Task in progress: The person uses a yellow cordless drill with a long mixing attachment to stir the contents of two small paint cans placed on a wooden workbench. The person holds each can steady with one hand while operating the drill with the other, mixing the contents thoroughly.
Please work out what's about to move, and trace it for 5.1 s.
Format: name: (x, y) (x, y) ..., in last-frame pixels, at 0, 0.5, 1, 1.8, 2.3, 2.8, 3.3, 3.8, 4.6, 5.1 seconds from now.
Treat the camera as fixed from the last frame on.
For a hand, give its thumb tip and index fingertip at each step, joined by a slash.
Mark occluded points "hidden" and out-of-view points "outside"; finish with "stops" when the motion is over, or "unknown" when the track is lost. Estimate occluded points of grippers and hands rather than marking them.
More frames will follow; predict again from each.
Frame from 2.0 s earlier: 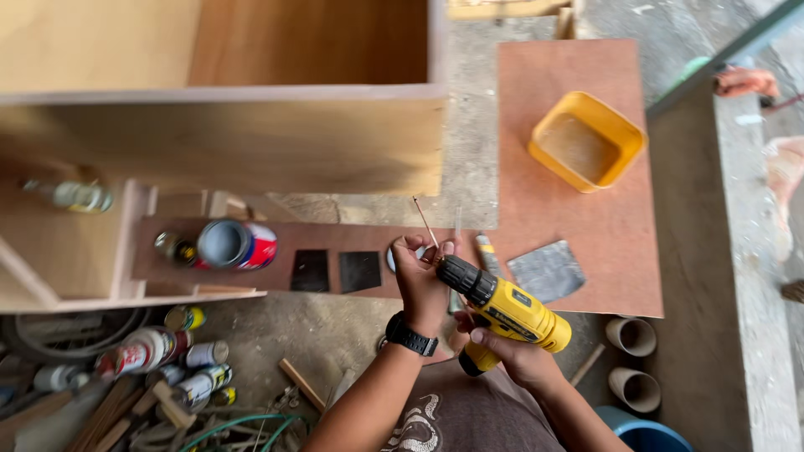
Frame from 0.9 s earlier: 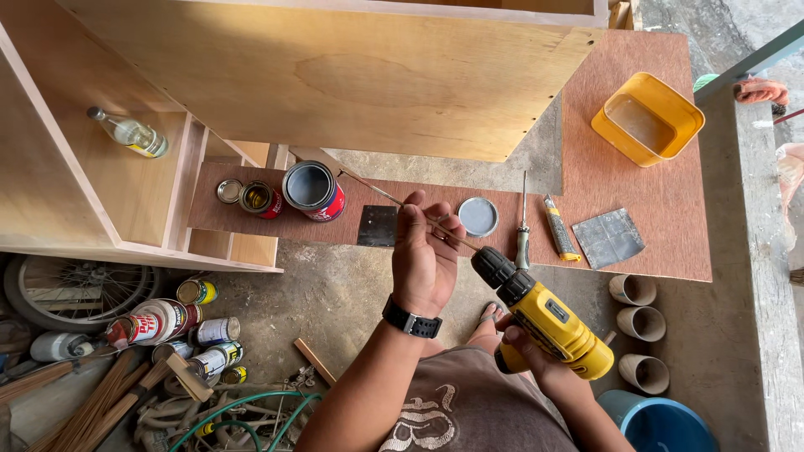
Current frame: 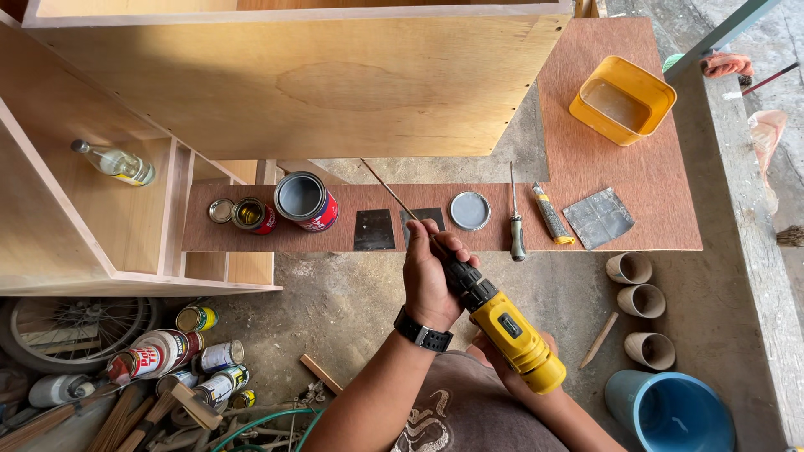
yellow cordless drill: (502, 324) (488, 323) (490, 322) (502, 333) (540, 322) (512, 313) (505, 311) (541, 303) (564, 312) (537, 285)
long thin mixing rod: (396, 197) (391, 198) (395, 194) (391, 198) (423, 266) (389, 209) (389, 200) (463, 216) (430, 305) (401, 197)
left hand: (409, 220)/(434, 231) (402, 221)/(426, 233) (405, 221)/(430, 232) (396, 232)/(437, 237) (444, 263)/(483, 250) (462, 239)/(474, 262) (466, 234)/(465, 253) (479, 267)/(515, 229) (528, 332)/(517, 315) (429, 222)/(467, 234)
right hand: (481, 345)/(482, 331) (462, 336)/(468, 314) (462, 336)/(467, 332) (468, 346)/(466, 330) (509, 354)/(494, 326) (480, 334)/(477, 332) (475, 333)/(476, 334) (540, 332)/(517, 329) (541, 343)/(525, 326) (524, 310)/(498, 297)

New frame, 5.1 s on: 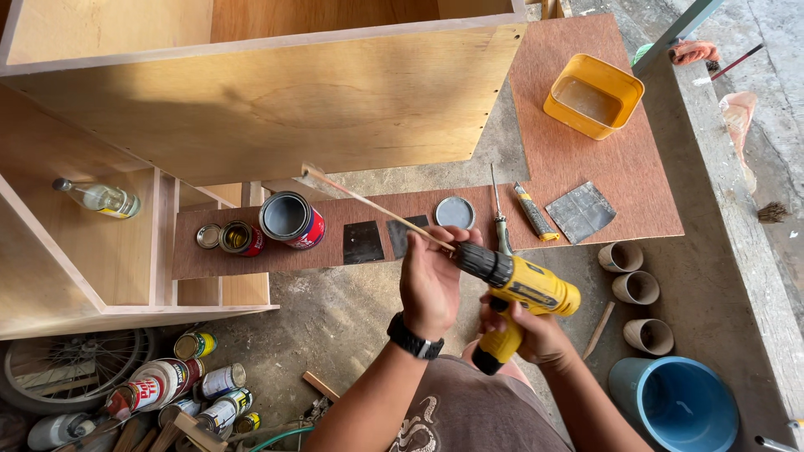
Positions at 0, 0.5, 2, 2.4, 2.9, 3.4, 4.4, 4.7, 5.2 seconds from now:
yellow cordless drill: (520, 284) (508, 285) (501, 292) (499, 290) (492, 292) (492, 292) (505, 287) (504, 287) (516, 288)
long thin mixing rod: (379, 210) (374, 198) (371, 204) (360, 209) (355, 207) (355, 203) (347, 203) (348, 201) (370, 208)
left hand: (409, 232)/(447, 241) (408, 225)/(435, 239) (414, 231)/(428, 239) (405, 231)/(417, 235) (397, 234)/(415, 240) (398, 229)/(414, 241) (405, 238)/(430, 240) (402, 238)/(429, 236) (422, 245)/(451, 248)
right hand: (512, 309)/(486, 298) (490, 309)/(472, 305) (485, 316)/(473, 315) (491, 308)/(468, 297) (480, 313)/(465, 314) (476, 312)/(462, 308) (499, 313)/(475, 300) (497, 314)/(475, 310) (509, 309)/(483, 312)

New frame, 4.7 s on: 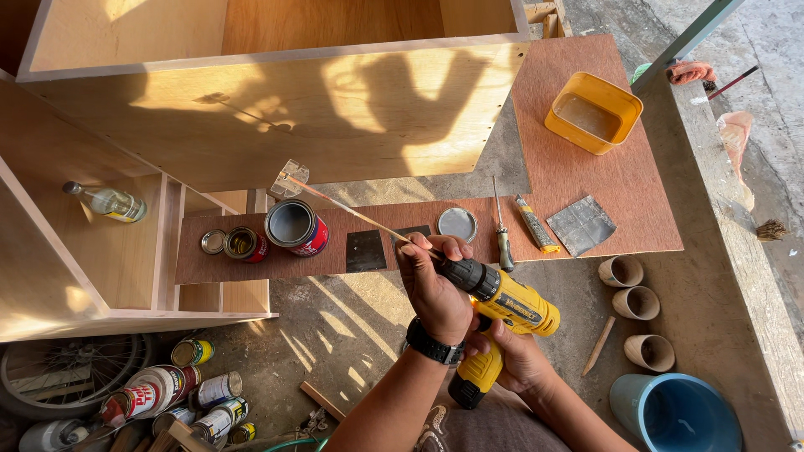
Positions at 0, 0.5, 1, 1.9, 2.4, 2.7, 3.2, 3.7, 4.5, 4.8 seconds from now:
yellow cordless drill: (505, 300) (517, 301) (532, 306) (519, 302) (518, 299) (518, 298) (517, 301) (505, 307) (496, 311) (495, 312)
long thin mixing rod: (353, 212) (375, 219) (451, 257) (388, 210) (388, 204) (380, 206) (387, 214) (371, 222) stops
left hand: (406, 249)/(431, 248) (425, 257)/(453, 260) (467, 281)/(498, 274) (449, 255)/(469, 271) (446, 251)/(468, 268) (444, 249)/(464, 264) (432, 259)/(465, 257) (467, 248)/(464, 261) (459, 256)/(454, 269) (453, 255)/(451, 268)
right hand: (498, 327)/(476, 323) (510, 322)/(484, 325) (534, 330)/(508, 338) (515, 321)/(491, 331) (513, 320)/(491, 330) (510, 317)/(488, 327) (509, 318)/(486, 328) (483, 323)/(472, 308) (471, 326)/(465, 318) (469, 330)/(468, 311)

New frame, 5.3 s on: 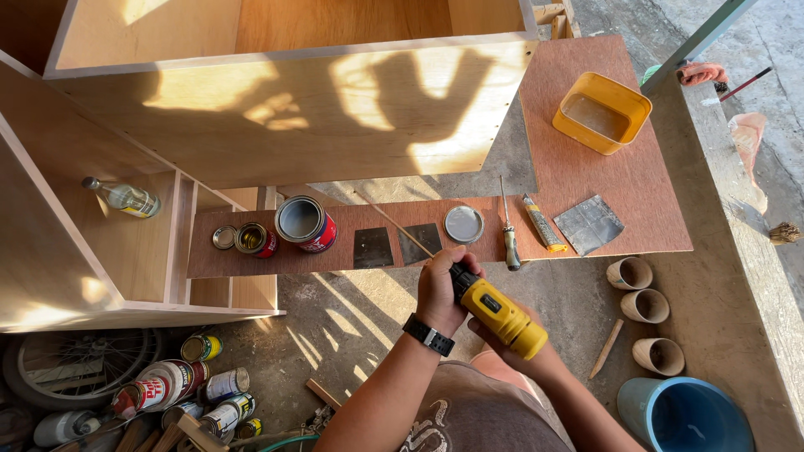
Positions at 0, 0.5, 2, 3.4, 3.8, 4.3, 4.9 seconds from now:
yellow cordless drill: (494, 310) (550, 292) (542, 287) (463, 186) (439, 195) (455, 191) (447, 183)
long thin mixing rod: (394, 223) (421, 246) (418, 221) hidden hidden hidden hidden
left hand: (464, 250)/(466, 262) (525, 294)/(525, 246) (486, 266)/(489, 238) (425, 246)/(421, 230) (455, 221)/(442, 175) (469, 218)/(457, 178) (463, 211)/(446, 160)
right hand: (471, 326)/(474, 302) (539, 320)/(518, 308) (534, 317)/(512, 303) (480, 220)/(496, 211) (464, 240)/(475, 223) (485, 241)/(487, 225) (477, 235)/(486, 222)

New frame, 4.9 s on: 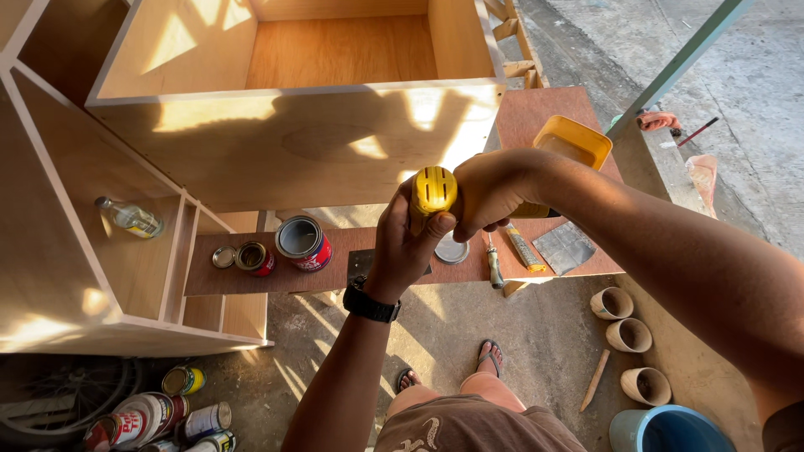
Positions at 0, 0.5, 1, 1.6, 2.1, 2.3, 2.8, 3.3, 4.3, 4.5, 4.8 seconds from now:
yellow cordless drill: (433, 195) (422, 201) (421, 225) (479, 284) (515, 263) (510, 252) (461, 220) (419, 234) (313, 326) (312, 345) (320, 360)
long thin mixing rod: hidden hidden hidden (352, 323) (407, 266) (395, 267) (345, 240) (312, 230) (204, 358) (203, 389) (196, 418)
left hand: (447, 217)/(433, 176) (434, 221)/(419, 181) (429, 254)/(401, 194) (369, 328)/(388, 302) (410, 287)/(408, 295) (378, 291)/(372, 317) (291, 309)/(291, 311) (239, 294)/(238, 291) (178, 359)/(197, 356) (175, 395)/(178, 397) (176, 429)/(181, 424)
right hand: (459, 239)/(467, 229) (443, 244)/(457, 235) (424, 261)/(452, 248) (482, 307)/(474, 299) (515, 275)/(509, 269) (511, 269)/(501, 263) (453, 242)/(448, 221) (407, 255)/(411, 241) (309, 347)/(307, 335) (308, 363)/(307, 355) (318, 369)/(311, 360)

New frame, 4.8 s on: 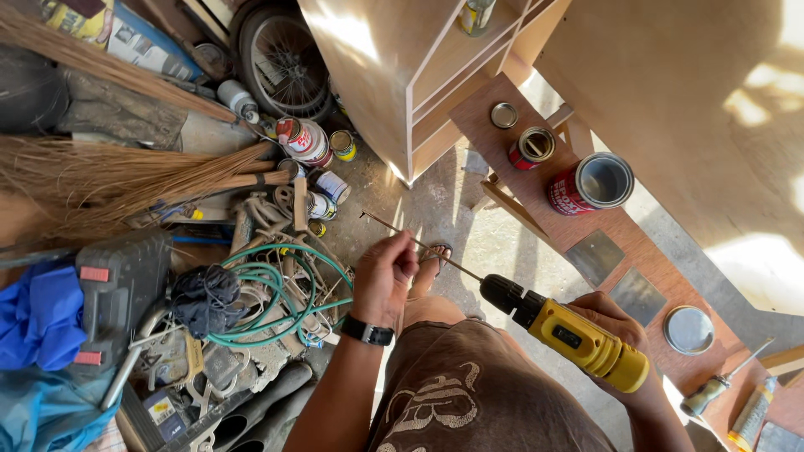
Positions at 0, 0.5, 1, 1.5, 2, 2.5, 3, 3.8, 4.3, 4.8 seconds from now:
yellow cordless drill: (569, 335) (567, 349) (552, 356) (545, 352) (548, 345) (542, 342) (613, 326) (692, 399) (734, 406) (763, 404)
long thin mixing rod: (422, 245) (422, 251) (414, 251) (415, 249) (423, 242) (425, 249) (490, 204) (622, 217) (655, 220) (696, 213)
small red can of amber liquid: (531, 148) (531, 148) (531, 148) (531, 148) (531, 148) (531, 148) (531, 148) (536, 153) (558, 146) (612, 128)
left hand: (405, 236)/(410, 237) (411, 247)/(400, 237) (406, 246)/(394, 235) (413, 250)/(399, 238) (395, 237)/(410, 232) (409, 233)/(422, 239) (444, 246)/(450, 254) (531, 179)/(536, 137) (547, 169)/(558, 127) (588, 162)/(612, 111)
right hand: (563, 341)/(555, 321) (561, 348)/(553, 322) (552, 356)/(543, 322) (545, 349)/(537, 318) (549, 344)/(544, 313) (555, 339)/(546, 311) (580, 332)/(599, 321) (652, 382)/(656, 370) (685, 392)/(683, 383) (720, 389)/(720, 376)

